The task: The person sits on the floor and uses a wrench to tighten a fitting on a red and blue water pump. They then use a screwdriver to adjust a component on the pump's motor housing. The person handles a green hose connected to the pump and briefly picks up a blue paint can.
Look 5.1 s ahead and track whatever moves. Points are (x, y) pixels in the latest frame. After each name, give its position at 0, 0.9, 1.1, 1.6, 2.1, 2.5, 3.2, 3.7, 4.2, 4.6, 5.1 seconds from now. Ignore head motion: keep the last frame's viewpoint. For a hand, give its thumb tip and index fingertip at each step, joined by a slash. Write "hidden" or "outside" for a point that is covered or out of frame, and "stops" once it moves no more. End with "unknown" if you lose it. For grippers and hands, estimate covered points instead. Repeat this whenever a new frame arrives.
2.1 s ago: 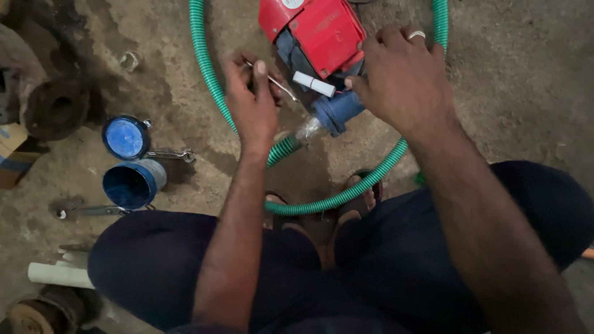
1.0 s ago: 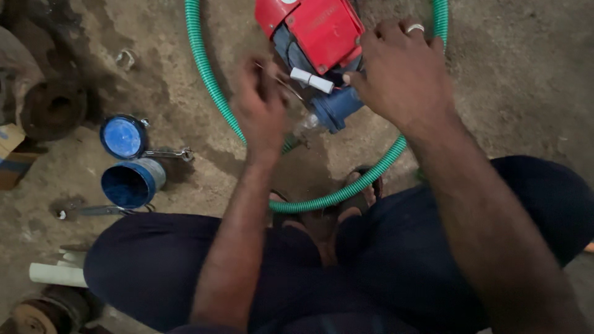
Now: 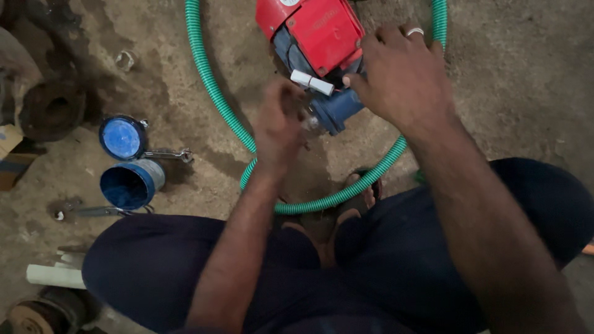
small steel wrench: (293, 93) (291, 89) (292, 91) (294, 94) (290, 92) (286, 91) (299, 99) (288, 90) (271, 78) (274, 191) (374, 183)
green ribbed hose: (251, 170) (251, 170) (251, 170) (251, 170) (251, 170) (251, 170) (251, 170) (251, 170) (251, 170) (251, 170) (268, 167)
red and blue water pump: (319, 53) (319, 53) (319, 52) (319, 53) (319, 53) (320, 51) (319, 54) (319, 54) (319, 60) (321, 66) (321, 66)
left hand: (290, 89)/(288, 87) (287, 77)/(280, 74) (300, 92)/(296, 86) (290, 80)/(291, 83) (292, 82)/(283, 74) (279, 75)/(271, 74) (299, 82)/(303, 85) (281, 76)/(271, 70) (255, 67)/(258, 59) (255, 198)/(256, 189) (275, 169)/(257, 165)
right hand: (352, 82)/(373, 44) (351, 81)/(376, 42) (352, 82)/(375, 43) (352, 82)/(373, 43) (351, 83)/(374, 44) (352, 83)/(374, 43) (351, 80)/(374, 38) (352, 82)/(374, 45) (348, 80)/(360, 28) (307, 187)/(307, 176) (366, 183)/(353, 183)

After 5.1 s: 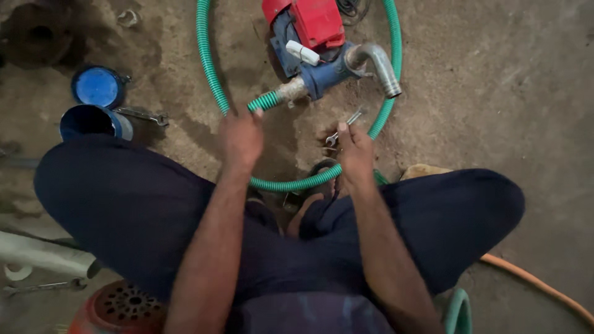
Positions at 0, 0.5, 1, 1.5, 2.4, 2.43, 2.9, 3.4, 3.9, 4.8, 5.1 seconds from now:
small steel wrench: (345, 127) (334, 109) (329, 97) (330, 105) (329, 99) (328, 100) (328, 107) (329, 114) (328, 101) (327, 120) (331, 98)
green ribbed hose: (257, 106) (270, 105) (268, 106) (270, 104) stops
left hand: (263, 110)/(246, 106) (279, 113)/(261, 113) (270, 115)/(255, 112) (274, 112)/(258, 111) (275, 113)/(257, 109) (274, 113)/(257, 109) (274, 113)/(258, 109) (273, 113)/(256, 109) (271, 110)/(255, 102) (275, 110)/(258, 107) (275, 112)/(257, 106)
right hand: (340, 125)/(328, 129) (333, 115)/(338, 113) (333, 100)/(340, 104) (329, 115)/(335, 112) (337, 107)/(343, 108) (337, 108)/(342, 109) (306, 95)/(304, 83) (333, 130)/(339, 128) (334, 113)/(339, 115) (329, 134)/(335, 129) (334, 106)/(342, 111)

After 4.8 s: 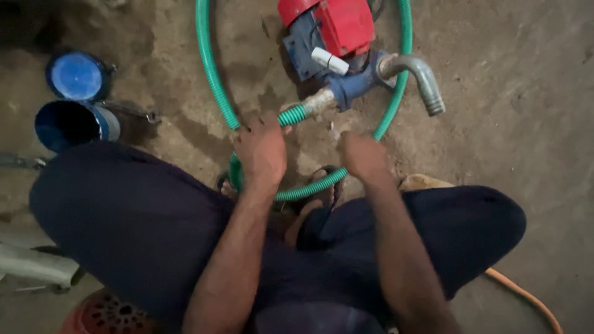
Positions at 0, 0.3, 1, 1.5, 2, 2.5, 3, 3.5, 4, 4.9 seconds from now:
small steel wrench: (337, 135) (347, 118) (346, 119) (345, 119) (343, 117) (339, 120) (333, 134) (345, 121) (327, 127) (340, 120)
left hand: (287, 127)/(269, 122) (286, 129)/(268, 121) (285, 131)/(268, 123) (279, 130)/(268, 119) (273, 131)/(268, 122) (287, 129)/(268, 119) stops
right hand: (339, 150)/(345, 144) (350, 128)/(358, 132) (312, 125)/(311, 118) (349, 130)/(358, 132) (350, 127)/(360, 130) (332, 140)/(336, 134) (336, 148)/(341, 145) (348, 132)/(355, 133) (324, 136)/(328, 130) (331, 135)/(335, 129)

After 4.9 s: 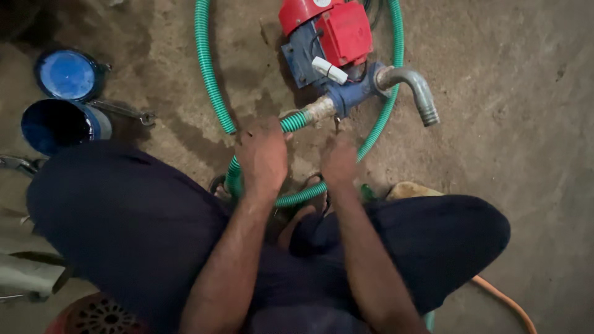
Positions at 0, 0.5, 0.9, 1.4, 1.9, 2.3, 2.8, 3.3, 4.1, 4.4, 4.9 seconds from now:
small steel wrench: (338, 127) (333, 140) (343, 128) (339, 128) (328, 143) (346, 131) (341, 128) (337, 124) (341, 148) (330, 157) (273, 130)
green ribbed hose: (287, 124) (286, 124) (286, 125) (286, 125) (286, 124) (287, 124) (286, 124) (286, 125) (266, 118) stops
left hand: (290, 134)/(272, 127) (287, 136)/(272, 129) (283, 138)/(271, 126) (289, 133)/(271, 130) (290, 136)/(274, 130) (275, 135)/(271, 125) (274, 136)/(271, 123) (287, 136)/(272, 132) (329, 145)/(325, 143) (316, 131)/(326, 139) (281, 145)/(277, 156)
right hand: (329, 142)/(333, 136) (336, 151)/(342, 147) (348, 140)/(356, 145) (330, 135)/(337, 125) (322, 146)/(322, 146) (347, 139)/(356, 144) (343, 130)/(347, 129) (327, 123)/(330, 120) (347, 169)/(350, 146) (339, 166)/(342, 147) (388, 165)/(393, 143)

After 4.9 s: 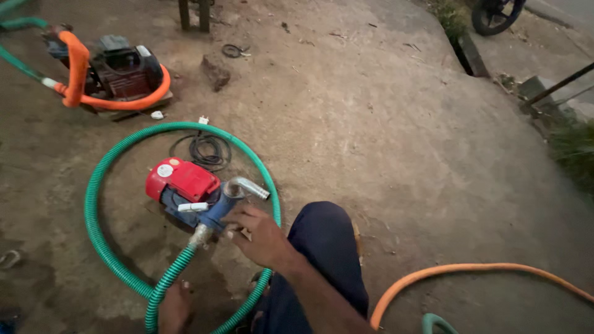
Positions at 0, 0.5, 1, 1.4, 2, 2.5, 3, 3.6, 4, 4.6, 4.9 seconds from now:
small steel wrench: (164, 268) (130, 278) (124, 224) (149, 217) (166, 215) (159, 209) (148, 213) (168, 218) (168, 215) (174, 209) (154, 214)
left hand: (194, 276)/(198, 287) (136, 270)/(136, 272) (137, 218)/(141, 225) (148, 205)/(152, 206) (165, 203)/(173, 210) (160, 200)/(156, 203) (146, 209)/(148, 214) (166, 206)/(173, 212) (165, 204)/(169, 208) (170, 209)/(165, 205) (143, 202)/(149, 207)
right hand: (228, 235)/(221, 221) (231, 211)/(228, 199) (219, 208)/(221, 199) (205, 204)/(210, 183) (204, 203)/(211, 181) (207, 202)/(214, 180) (207, 207)/(214, 182) stops

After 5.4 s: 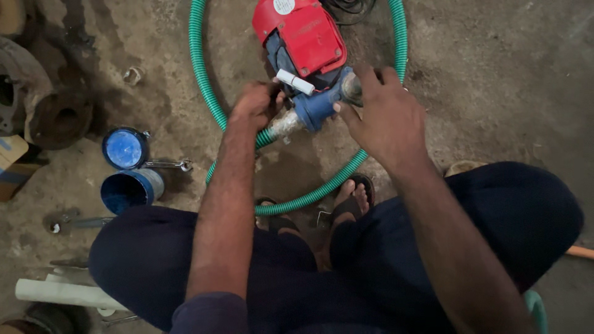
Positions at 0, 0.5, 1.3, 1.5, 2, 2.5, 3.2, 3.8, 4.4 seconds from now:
small steel wrench: (280, 95) (281, 95) (285, 99) (256, 81) (277, 85) (281, 92) (280, 87) (266, 72) (279, 86)
left hand: (279, 76)/(285, 84) (281, 83)/(289, 84) (293, 100)/(288, 92) (253, 72)/(252, 70) (272, 67)/(282, 78) (281, 81)/(286, 83) (279, 80)/(278, 77) (261, 62)/(262, 66) (276, 66)/(286, 76)

